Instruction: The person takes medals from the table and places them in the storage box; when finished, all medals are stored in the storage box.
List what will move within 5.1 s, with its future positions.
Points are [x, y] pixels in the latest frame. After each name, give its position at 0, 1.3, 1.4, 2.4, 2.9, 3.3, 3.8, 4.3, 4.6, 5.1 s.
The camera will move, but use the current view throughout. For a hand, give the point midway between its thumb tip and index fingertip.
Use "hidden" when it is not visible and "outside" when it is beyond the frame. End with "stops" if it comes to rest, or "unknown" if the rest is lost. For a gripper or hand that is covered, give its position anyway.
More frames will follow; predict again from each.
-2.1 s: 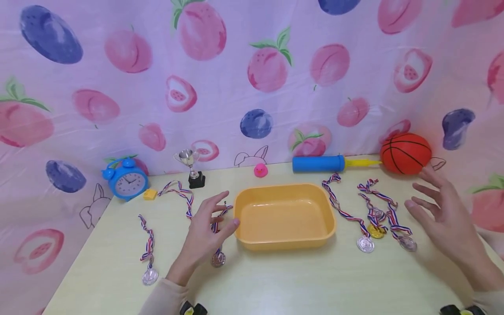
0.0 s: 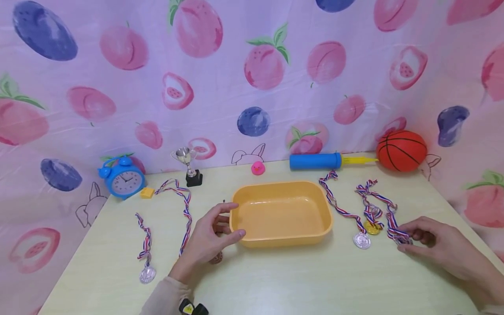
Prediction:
silver medal with striped ribbon: [404, 239] [422, 191] [426, 183] [395, 149] [380, 133] [356, 121] [325, 120] [314, 147] [312, 161] [312, 181]
right hand: [386, 233] [403, 189] [404, 182] [380, 150] [365, 135] [341, 122] [315, 122] [305, 145] [303, 160] [303, 179]

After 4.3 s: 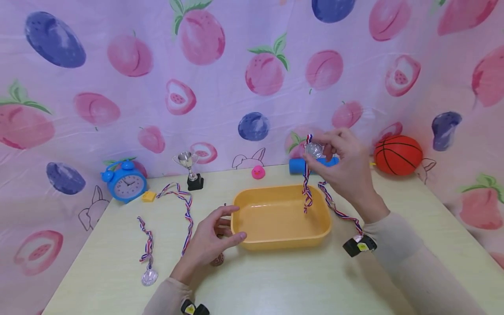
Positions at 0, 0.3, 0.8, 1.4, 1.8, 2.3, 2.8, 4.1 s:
silver medal with striped ribbon: [313, 151] [311, 165] [311, 184] [307, 199] [313, 217] stops
right hand: [304, 149] [303, 163] [302, 182] [299, 197] [300, 196] [308, 186] [339, 184] [362, 219]

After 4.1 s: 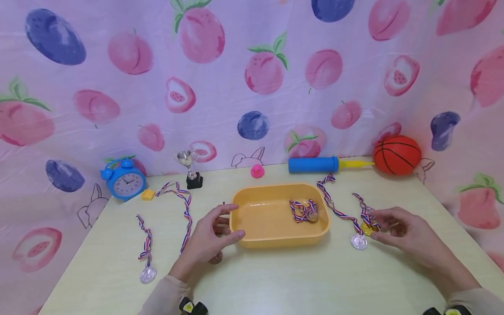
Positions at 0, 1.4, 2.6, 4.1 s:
gold medal with striped ribbon: [369, 228] [370, 227] [378, 192] [314, 139]
right hand: [360, 218] [356, 222] [365, 190] [307, 141]

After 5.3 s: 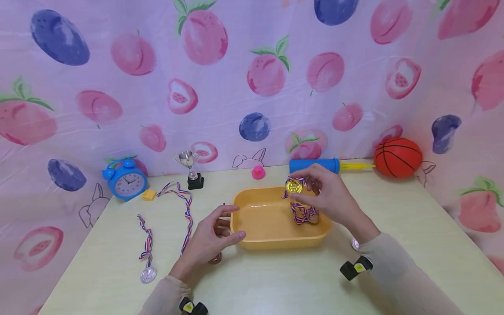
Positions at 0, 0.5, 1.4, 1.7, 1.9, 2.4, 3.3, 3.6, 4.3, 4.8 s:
gold medal with striped ribbon: [294, 187] [293, 216] [294, 231] stops
silver medal with striped ribbon: [356, 244] [356, 244] [356, 244] [356, 244] [356, 244] [356, 244] [356, 244] [360, 244] [363, 240] [364, 233]
right hand: [287, 185] [289, 202] [313, 192] [335, 195] [347, 202] [356, 216] [347, 232] [346, 232] [348, 234] [352, 229]

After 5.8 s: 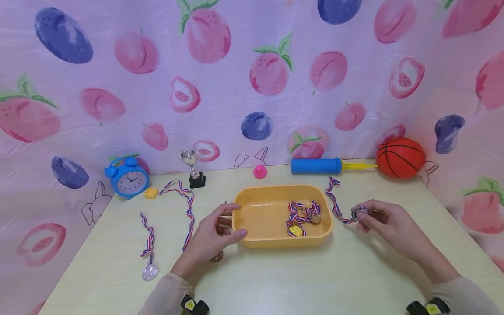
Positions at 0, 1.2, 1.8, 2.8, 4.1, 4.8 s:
silver medal with striped ribbon: [359, 213] [350, 199] [342, 169] [312, 136] [292, 151] [303, 181]
right hand: [348, 210] [340, 195] [332, 167] [306, 138] [288, 152] [297, 181]

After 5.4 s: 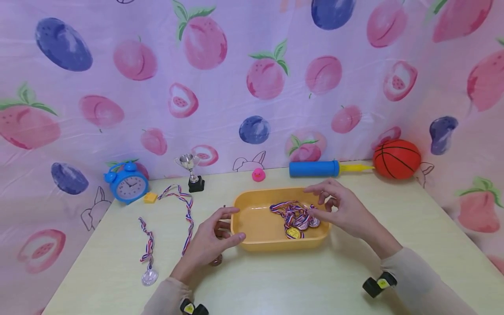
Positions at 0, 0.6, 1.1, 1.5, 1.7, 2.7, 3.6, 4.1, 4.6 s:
right hand: [302, 198] [317, 207] [318, 212] stops

